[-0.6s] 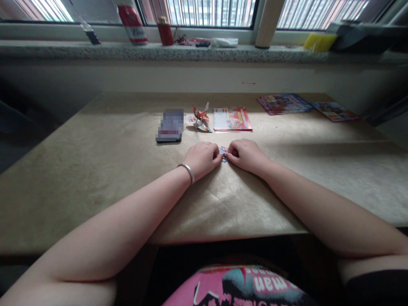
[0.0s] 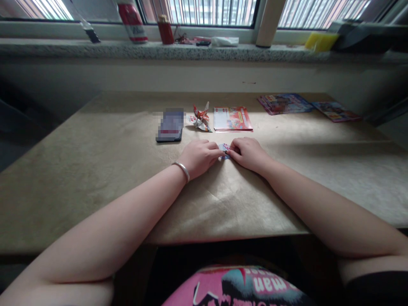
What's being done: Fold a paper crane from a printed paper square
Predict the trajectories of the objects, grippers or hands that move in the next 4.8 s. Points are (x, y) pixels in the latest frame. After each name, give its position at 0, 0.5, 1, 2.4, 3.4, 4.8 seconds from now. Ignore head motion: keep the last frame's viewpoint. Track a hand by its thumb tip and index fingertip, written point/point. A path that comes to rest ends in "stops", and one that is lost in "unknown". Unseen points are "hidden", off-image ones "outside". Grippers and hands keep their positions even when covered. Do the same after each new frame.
right hand: (229, 152)/(232, 153) (229, 152)/(231, 152) (231, 154)/(229, 155) (238, 156)/(233, 158) (234, 154)/(228, 155) (228, 163)/(225, 161)

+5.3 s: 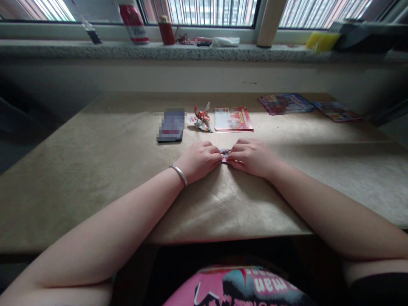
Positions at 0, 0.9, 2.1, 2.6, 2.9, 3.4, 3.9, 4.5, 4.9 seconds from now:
right hand: (228, 162)/(229, 162) (226, 159)/(227, 160) (229, 156)/(235, 160) (230, 155)/(233, 159) (230, 155)/(234, 159) (229, 157)/(234, 159) (230, 156)/(234, 158) (233, 158)/(228, 160) (235, 157)/(230, 160)

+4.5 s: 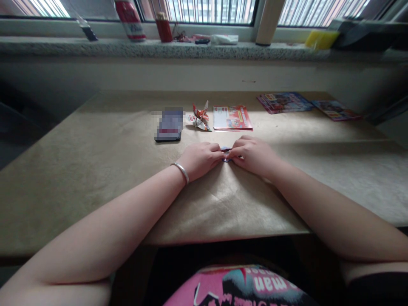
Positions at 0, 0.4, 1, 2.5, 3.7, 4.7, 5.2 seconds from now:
left hand: (222, 159)/(224, 159) (220, 161)/(226, 159) (213, 160)/(218, 161) (218, 158)/(217, 147) (218, 160)/(220, 158) (218, 161)/(216, 161) (219, 158)/(215, 160)
right hand: (231, 157)/(227, 160) (234, 156)/(229, 159) (237, 158)/(231, 161) (230, 160)/(227, 148) (231, 159)/(228, 159) stops

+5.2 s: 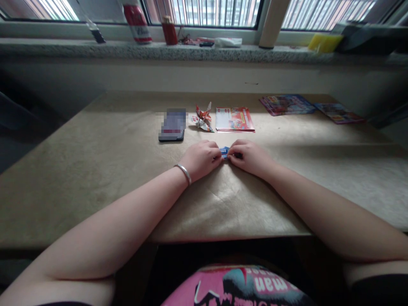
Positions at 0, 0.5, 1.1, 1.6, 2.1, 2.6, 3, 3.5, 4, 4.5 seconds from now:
left hand: (222, 158)/(218, 160) (224, 156)/(221, 158) (224, 155)/(220, 156) (223, 155)/(218, 156) (224, 155)/(217, 156) (223, 155)/(217, 156) (222, 156)/(222, 156) (220, 157)/(226, 159) stops
right hand: (230, 157)/(228, 159) (230, 156)/(233, 159) (229, 155)/(234, 158) (230, 155)/(234, 158) (229, 156)/(235, 158) (230, 156)/(235, 158) (230, 155)/(235, 158) (233, 156)/(235, 156) (234, 158)/(230, 160) (238, 159)/(232, 162)

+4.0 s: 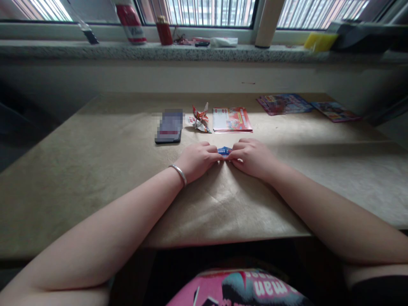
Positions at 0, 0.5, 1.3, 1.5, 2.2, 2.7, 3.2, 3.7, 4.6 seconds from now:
left hand: (218, 159)/(224, 160) (216, 162)/(222, 162) (213, 164)/(211, 166) (210, 162)/(213, 163) (219, 161)/(215, 153) (221, 163)/(220, 160) (219, 163)/(223, 157) (218, 161)/(219, 161) (220, 159)/(216, 160)
right hand: (232, 159)/(227, 162) (236, 160)/(230, 163) (241, 160)/(234, 163) (239, 158)/(233, 160) (232, 160)/(225, 160) (229, 161)/(223, 160) (226, 165)/(225, 161) (226, 164)/(225, 164) (227, 158)/(231, 161)

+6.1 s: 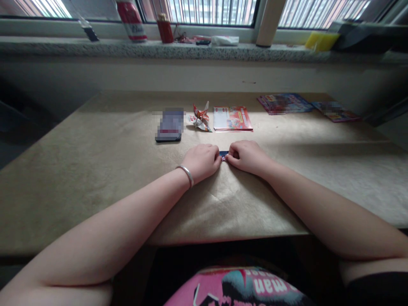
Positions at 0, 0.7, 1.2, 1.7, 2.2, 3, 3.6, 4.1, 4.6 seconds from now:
left hand: (220, 157)/(216, 159) (220, 157)/(218, 156) (221, 162)/(224, 160) (219, 163)/(225, 160) (218, 161)/(217, 163) (215, 160)/(216, 161) (219, 157)/(223, 148) (222, 159)/(222, 155) (222, 155)/(220, 155)
right hand: (227, 157)/(232, 159) (228, 157)/(232, 159) (231, 156)/(233, 156) (233, 158)/(230, 161) (240, 158)/(235, 161) (241, 155)/(242, 159) (229, 158)/(229, 158) (229, 158)/(230, 158) (230, 153)/(230, 155)

